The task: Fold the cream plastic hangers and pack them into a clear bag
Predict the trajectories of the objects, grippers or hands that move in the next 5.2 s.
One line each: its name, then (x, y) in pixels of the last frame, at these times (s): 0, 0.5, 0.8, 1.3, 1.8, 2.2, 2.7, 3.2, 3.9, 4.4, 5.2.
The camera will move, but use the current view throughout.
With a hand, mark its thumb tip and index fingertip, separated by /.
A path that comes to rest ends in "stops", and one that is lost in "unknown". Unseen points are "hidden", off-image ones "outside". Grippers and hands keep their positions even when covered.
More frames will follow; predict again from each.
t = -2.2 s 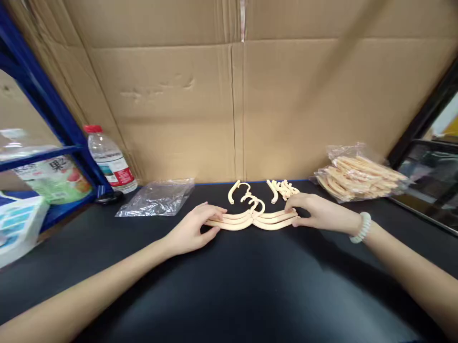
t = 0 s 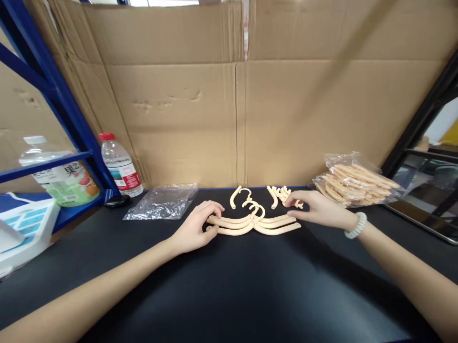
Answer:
cream hanger hook: (248, 192) (246, 192) (245, 192) (265, 186) (267, 215) (266, 212) (263, 222) (263, 224) (264, 224) (264, 221) (252, 208)
cream hanger arm: (233, 197) (236, 192) (234, 192) (229, 202) (225, 228) (224, 237) (227, 246) (229, 249) (226, 239) (223, 231) (219, 223)
left hand: (213, 225)/(220, 221) (238, 194)/(234, 191) (237, 195)/(233, 193) (238, 209)/(235, 212) (243, 232)/(233, 232) (245, 239)/(236, 238) (247, 245)/(239, 248) (249, 249)/(240, 253) (252, 247)/(239, 247) (259, 250)/(250, 244) (249, 236)/(244, 234)
right hand: (288, 211)/(288, 210) (244, 192)/(248, 191) (239, 193)/(242, 193) (253, 201)/(260, 205) (256, 234)/(260, 233) (257, 229)/(256, 233) (255, 236)/(257, 240) (254, 237)/(259, 241) (253, 238)/(258, 241) (250, 242)/(256, 239) (276, 195)/(273, 198)

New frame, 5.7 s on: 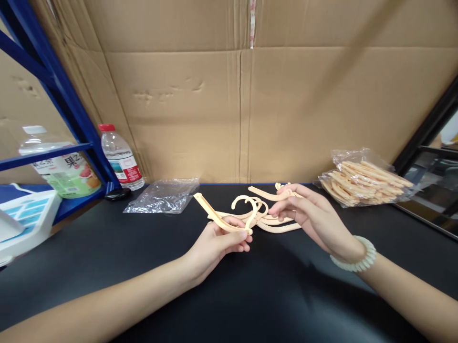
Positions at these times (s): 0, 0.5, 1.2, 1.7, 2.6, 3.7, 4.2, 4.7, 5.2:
cream hanger hook: (252, 203) (251, 209) (251, 213) (248, 221) (246, 233) (247, 206) (266, 190) (269, 207) (265, 208)
cream hanger arm: (217, 218) (218, 221) (221, 221) (227, 222) (227, 222) (219, 220) (231, 215) (237, 235) (242, 237)
cream hanger arm: (272, 196) (251, 203) (275, 208) (271, 215) (270, 218) (279, 217) (282, 216) (280, 233) (277, 234)
left hand: (251, 233)/(246, 229) (253, 237)/(248, 234) (254, 239)/(249, 235) (257, 245)/(249, 243) (259, 250)/(252, 248) (254, 235)/(250, 235) (220, 208)/(215, 207) (218, 233)/(214, 236) (236, 245)/(239, 232)
right hand: (288, 194)/(281, 195) (268, 216)/(262, 213) (260, 231)/(259, 222) (257, 237)/(253, 236) (255, 245)/(252, 243) (259, 231)/(262, 228) (292, 222)/(293, 218) (290, 235)/(294, 232) (283, 234)/(275, 216)

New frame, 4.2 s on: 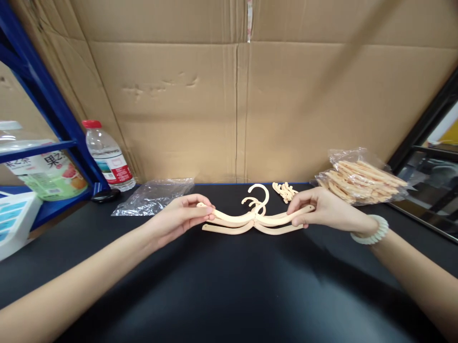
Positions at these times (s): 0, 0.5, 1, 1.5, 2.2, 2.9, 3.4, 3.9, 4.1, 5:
cream hanger hook: (264, 192) (267, 209) (263, 211) (257, 212) (249, 199) (249, 198) (249, 198) (253, 194) (250, 190) (250, 190)
cream hanger arm: (228, 218) (233, 240) (240, 241) (225, 236) (225, 218) (224, 215) (230, 216) (232, 208) stops
cream hanger arm: (281, 220) (279, 238) (276, 238) (265, 235) (255, 219) (264, 216) (264, 216) (258, 210) stops
cream plastic hanger: (253, 225) (253, 225) (255, 225) (249, 222) (244, 207) (246, 205) (247, 205) (248, 199) (247, 196) (247, 196)
cream plastic hanger: hidden (254, 220) (254, 220) (249, 216) (244, 203) (245, 201) (246, 202) (248, 196) (247, 193) (247, 193)
cream plastic hanger: (253, 212) (253, 212) (253, 212) (247, 211) (242, 200) (243, 197) (244, 198) (247, 192) stops
left hand: (216, 212)/(211, 210) (214, 237)/(210, 241) (233, 250)/(236, 236) (252, 285)/(251, 227) (244, 249)/(243, 209) (241, 241)/(245, 211) (234, 234)/(236, 227) stops
right hand: (291, 225)/(292, 221) (289, 238)/(292, 235) (281, 237)/(273, 218) (265, 237)/(259, 213) (256, 221)/(253, 201) (289, 196)/(280, 192) (268, 212)/(264, 191) (254, 230)/(256, 201) unknown

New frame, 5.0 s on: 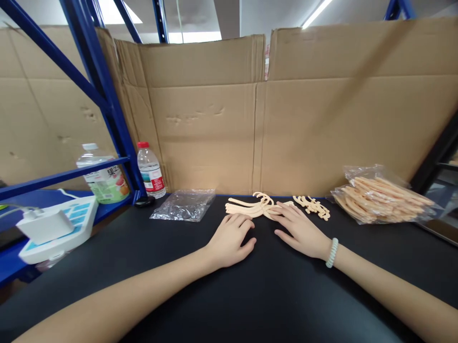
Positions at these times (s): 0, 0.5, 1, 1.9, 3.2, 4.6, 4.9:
cream hanger hook: (268, 200) (268, 200) (268, 200) (268, 200) (268, 206) (266, 191) (252, 186)
cream hanger arm: (272, 216) (272, 216) (272, 216) (272, 216) (282, 221) (283, 222) (278, 212)
notched cream hanger end piece: hidden hidden hidden hidden (311, 206) (305, 192) (313, 197)
left hand: (253, 239)/(255, 231) (187, 185)/(194, 183) (204, 209)/(208, 201) (242, 228)/(248, 214) (238, 225)/(244, 221) (240, 221)/(245, 224) (238, 219)/(241, 222)
right hand: (277, 230)/(267, 216) (278, 231)/(269, 225) (278, 232)/(270, 229) (284, 221)/(277, 221) (316, 207)/(307, 205) (302, 209)/(305, 207) (303, 210)/(310, 213)

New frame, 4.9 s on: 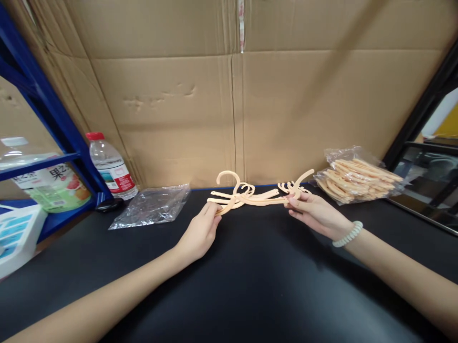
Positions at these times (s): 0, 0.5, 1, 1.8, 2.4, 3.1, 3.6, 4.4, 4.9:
cream hanger hook: (233, 177) (238, 187) (244, 188) (246, 186) (240, 177) (237, 187) (245, 214) stops
cream hanger arm: (224, 210) (228, 211) (230, 214) (230, 214) (227, 211) (221, 206) (228, 236) (224, 238) (220, 238)
cream hanger arm: (263, 202) (265, 205) (265, 211) (263, 214) (263, 208) (263, 209) (273, 231) stops
notched cream hanger end piece: (297, 185) (302, 186) (295, 195) (295, 200) (296, 196) (294, 209) (307, 225) stops
left hand: (219, 215)/(223, 218) (220, 219)/(222, 222) (220, 220)/(221, 224) (220, 221)/(223, 221) (220, 218)/(225, 217) (212, 208)/(211, 211) (219, 234)/(214, 241) (210, 243)/(206, 242) (212, 209)/(213, 209)
right hand: (287, 200)/(294, 201) (291, 197)/(292, 199) (285, 206)/(292, 209) (282, 213)/(292, 214) (281, 206)/(287, 205) (296, 208)/(291, 206) (305, 224)/(308, 224) (309, 227)/(315, 225) (306, 203)/(304, 204)

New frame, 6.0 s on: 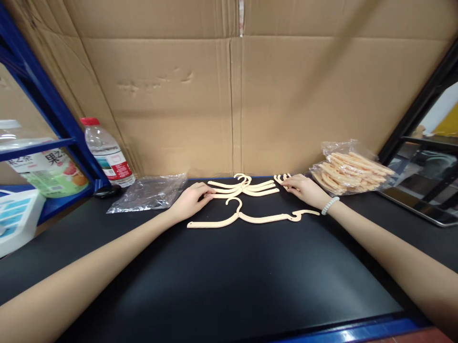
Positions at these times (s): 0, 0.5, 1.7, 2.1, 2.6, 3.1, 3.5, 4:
cream plastic hanger: (243, 191) (243, 191) (240, 180) (241, 182) stops
notched cream hanger end piece: (289, 187) (286, 182) (291, 165) (298, 170) (291, 179) (290, 181) (292, 180) (297, 179)
left hand: (213, 196)/(216, 196) (214, 196)/(215, 198) (209, 196)/(206, 200) stops
right hand: (287, 188)/(279, 187) (287, 184)/(280, 185) (291, 178)/(295, 178) (287, 182)/(289, 185) (284, 186)/(288, 191) (282, 190)/(289, 193) (280, 191)/(288, 194) (281, 190)/(290, 190)

